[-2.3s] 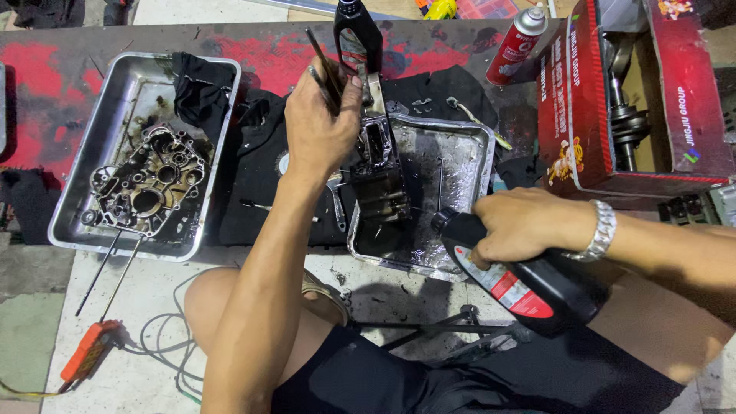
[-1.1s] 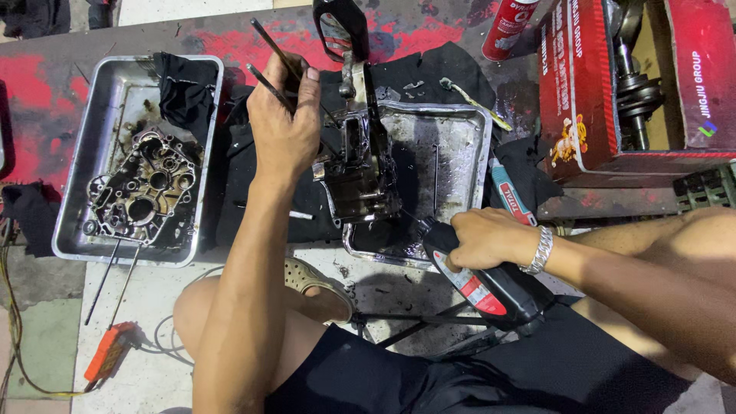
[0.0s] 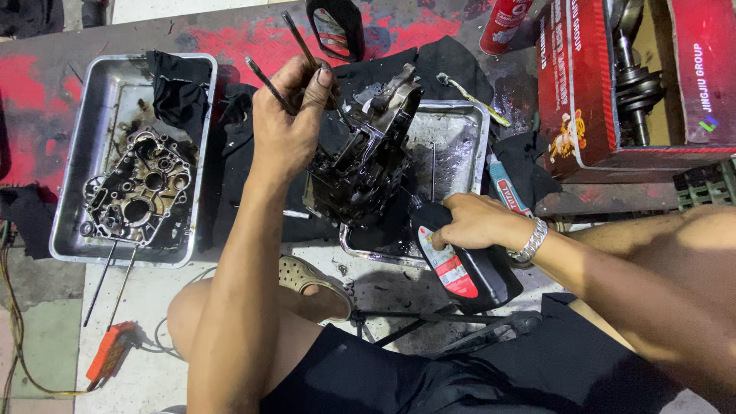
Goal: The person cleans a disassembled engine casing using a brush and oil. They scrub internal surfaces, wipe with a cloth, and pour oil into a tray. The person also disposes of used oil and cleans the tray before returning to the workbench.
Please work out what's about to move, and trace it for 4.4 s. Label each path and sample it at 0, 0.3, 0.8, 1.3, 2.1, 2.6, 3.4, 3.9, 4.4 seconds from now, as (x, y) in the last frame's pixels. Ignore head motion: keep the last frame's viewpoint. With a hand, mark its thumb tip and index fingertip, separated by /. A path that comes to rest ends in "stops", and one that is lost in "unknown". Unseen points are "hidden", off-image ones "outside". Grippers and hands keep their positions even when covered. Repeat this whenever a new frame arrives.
black oil bottle with cap and red label: (463, 258) (463, 255) (465, 246) (457, 239) (534, 94) (524, 63) (528, 64) stops
left hand: (327, 72)/(331, 79) (328, 72)/(332, 81) (329, 71)/(332, 80) (332, 73)/(334, 82) (341, 78)/(340, 82) (349, 99)/(342, 100) (356, 123)/(348, 115) (359, 122)/(351, 116) (347, 116)/(339, 115)
right hand: (434, 246)/(450, 222) (433, 243)/(450, 217) (438, 234)/(453, 203) (432, 229)/(451, 209) (526, 107)/(569, 56) (515, 76)/(554, 43) (509, 72)/(540, 26) (446, 172)/(447, 142) (438, 173)/(444, 144)

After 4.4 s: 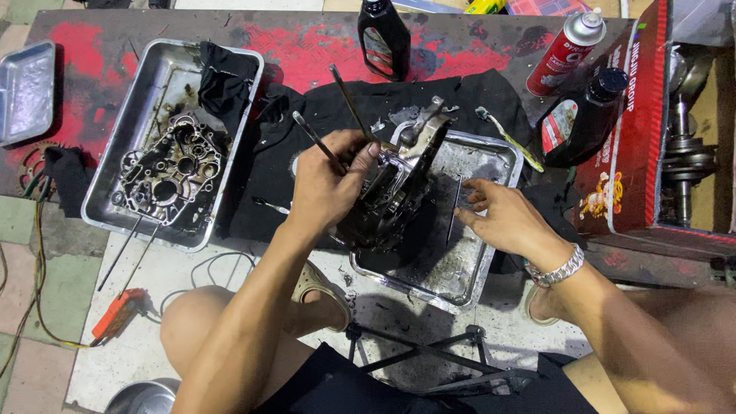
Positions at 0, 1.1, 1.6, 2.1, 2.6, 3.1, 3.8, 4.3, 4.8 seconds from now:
large engine crankcase half with long studs: (391, 187) (434, 180) (447, 171) (440, 178) (438, 180) (444, 181) (435, 191) (434, 216) (431, 228)
left hand: (376, 149)/(369, 145) (379, 201)/(387, 183) (392, 208)/(395, 189) (371, 220)/(371, 233) (421, 172)/(407, 168) (373, 176)/(385, 161) (400, 251)/(389, 224) (377, 281)/(372, 238) (377, 288)/(363, 253)
right hand: (458, 213)/(469, 184) (473, 180)/(477, 138) (468, 184)/(485, 136) (477, 184)/(491, 136) (466, 200)/(484, 148) (473, 200)/(487, 145) (468, 222)/(474, 160) (468, 195)/(463, 163) (460, 251)/(451, 229)

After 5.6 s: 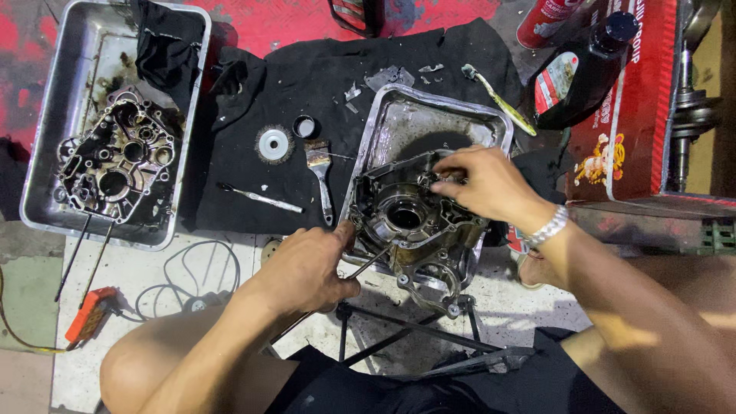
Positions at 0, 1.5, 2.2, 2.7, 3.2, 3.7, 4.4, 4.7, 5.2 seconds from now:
large engine crankcase half with long studs: (416, 221) (419, 194) (431, 183) (427, 181) (430, 182) (426, 178) (425, 166) (418, 169) (415, 173)
left hand: (354, 292)/(346, 230) (338, 282)/(327, 232) (347, 268)/(340, 227) (351, 261)/(339, 219) (352, 261)/(335, 225) (346, 252)/(329, 220) (338, 234)/(328, 201) (338, 238)/(327, 210) (340, 234)/(328, 198)
right hand: (433, 190)/(435, 169) (486, 188)/(498, 193) (496, 179)/(515, 186) (492, 182)/(509, 184) (497, 181)/(516, 194) (493, 183)/(509, 185) (498, 190)/(514, 177) (493, 210)/(529, 168) (490, 210)/(522, 172)

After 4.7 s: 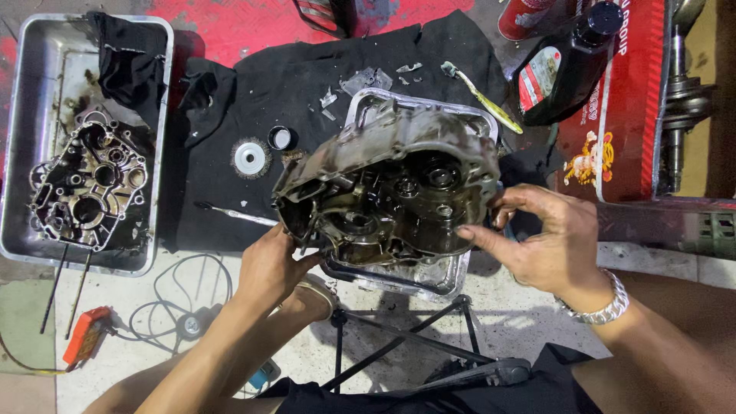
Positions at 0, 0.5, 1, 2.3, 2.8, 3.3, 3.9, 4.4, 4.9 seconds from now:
large engine crankcase half with long studs: (393, 186) (391, 190) (401, 183) (402, 198) (401, 194) (351, 200) (342, 205) stops
left hand: (318, 259)/(305, 230) (319, 255)/(305, 218) (317, 260)/(299, 230) (320, 272)/(312, 229) (331, 280)/(313, 246) (368, 316)/(329, 303) (379, 300)/(362, 302) (372, 310)/(345, 302) (368, 276)/(353, 257)
right hand: (470, 234)/(506, 188) (469, 230)/(500, 190) (478, 195)/(498, 164) (476, 189)/(494, 171) (468, 180)/(479, 163) (397, 162)/(378, 135) (387, 162)/(385, 129) (524, 213)/(524, 197) (486, 221)/(510, 208)

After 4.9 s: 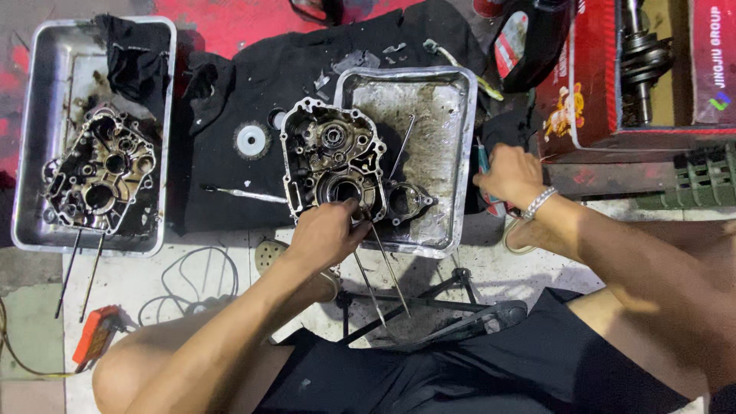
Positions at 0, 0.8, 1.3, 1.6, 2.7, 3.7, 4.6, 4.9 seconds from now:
large engine crankcase half with long studs: (339, 164) (333, 163) (334, 165) (334, 166) (353, 181) (349, 180) stops
teal and red utility knife: (486, 178) (458, 257) (447, 270) (459, 258) (481, 248) (466, 257) (466, 261) (474, 248)
left hand: (368, 227)/(353, 214) (370, 225)/(360, 207) (366, 220)/(364, 212) (376, 221)/(372, 216) (409, 226)/(396, 223) stops
right hand: (476, 181)/(496, 167) (458, 257)/(452, 253) (447, 262)/(444, 269) (462, 251)/(456, 257) (487, 258)/(492, 245) (480, 269)/(481, 249) (467, 272)/(471, 248) (484, 268)/(481, 230)

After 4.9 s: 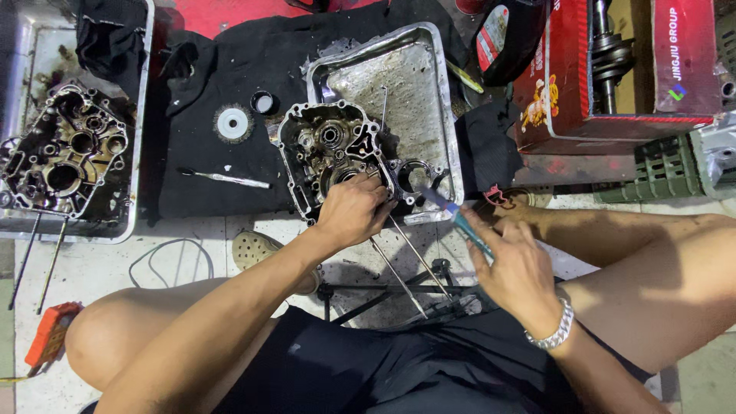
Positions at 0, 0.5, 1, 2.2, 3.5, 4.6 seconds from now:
teal and red utility knife: (462, 223) (459, 221) (460, 213) (431, 211) (485, 166) (499, 186)
yellow-green toothbrush: (461, 75) (461, 75) (461, 75) (461, 75) (461, 75) (477, 51)
left hand: (392, 205)/(379, 203) (392, 207)/(379, 204) (392, 206)/(379, 204) (384, 212)/(374, 208) (374, 216)/(364, 211) (375, 212)/(368, 207)
right hand: (470, 246)/(466, 211) (469, 241)/(466, 207) (462, 234)/(464, 199) (441, 222)/(431, 195) (487, 154)/(489, 151) (472, 87)/(474, 68)

